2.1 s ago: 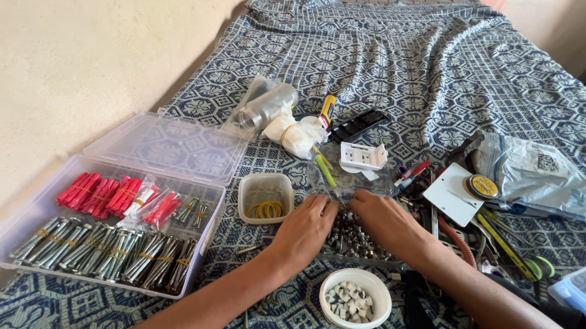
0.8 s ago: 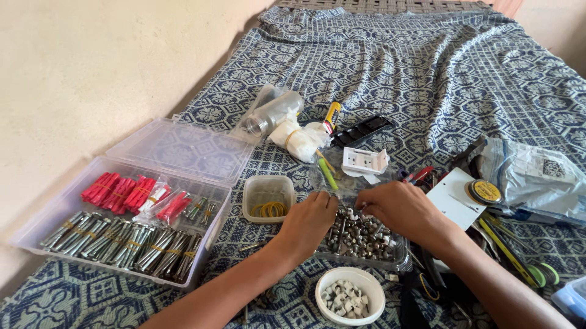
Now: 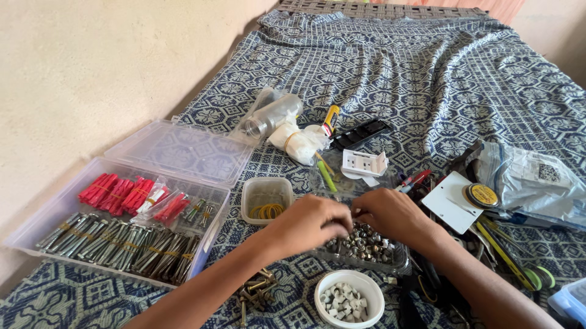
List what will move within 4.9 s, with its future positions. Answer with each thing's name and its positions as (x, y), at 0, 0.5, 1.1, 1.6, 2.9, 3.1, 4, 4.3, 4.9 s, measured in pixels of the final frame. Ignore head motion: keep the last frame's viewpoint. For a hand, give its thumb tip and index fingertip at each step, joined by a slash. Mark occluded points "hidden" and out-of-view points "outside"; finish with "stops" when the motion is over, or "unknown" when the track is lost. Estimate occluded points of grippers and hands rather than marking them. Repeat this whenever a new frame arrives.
left hand: (346, 233)/(349, 231) (328, 210)/(325, 213) (336, 212)/(334, 209) (358, 274)/(354, 272) (311, 210)/(319, 202) (303, 209)/(314, 195) (354, 227)/(352, 220) (365, 218)/(367, 216) (368, 235)/(366, 222)
right hand: (361, 219)/(354, 210) (363, 250)/(350, 244) (357, 217)/(348, 209) (355, 213)/(347, 207) (380, 217)/(369, 211) (378, 217)/(365, 211) (376, 213)/(373, 209) (394, 214)/(382, 205) (353, 291)/(350, 270)

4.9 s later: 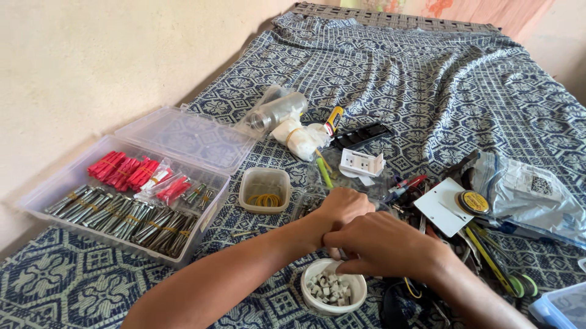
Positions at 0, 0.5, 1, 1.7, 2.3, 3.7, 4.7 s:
left hand: (361, 230)/(360, 217) (349, 214)/(349, 213) (350, 206)/(351, 208) (354, 230)/(351, 226) (345, 207)/(343, 206) (350, 215)/(361, 213) (340, 216)/(352, 215)
right hand: (340, 274)/(340, 256) (346, 255)/(351, 243) (382, 211)/(377, 208) (366, 216)/(375, 215) (374, 208)/(377, 204) (383, 226)/(383, 220) (373, 219)/(380, 206)

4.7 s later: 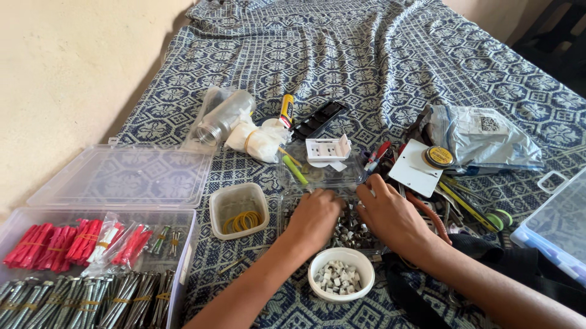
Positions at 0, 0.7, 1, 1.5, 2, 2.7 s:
small white cable clip: hidden (340, 200) (346, 261) hidden hidden hidden
left hand: (323, 214)/(335, 209) (340, 191)/(334, 191) (350, 252)/(351, 248) (295, 207)/(297, 209) (293, 218)/(296, 218) (323, 213)/(324, 218)
right hand: (358, 209)/(362, 194) (358, 212)/(363, 197) (358, 212)/(363, 200) (353, 213)/(359, 203) (354, 211)/(356, 203) (364, 211)/(350, 199)

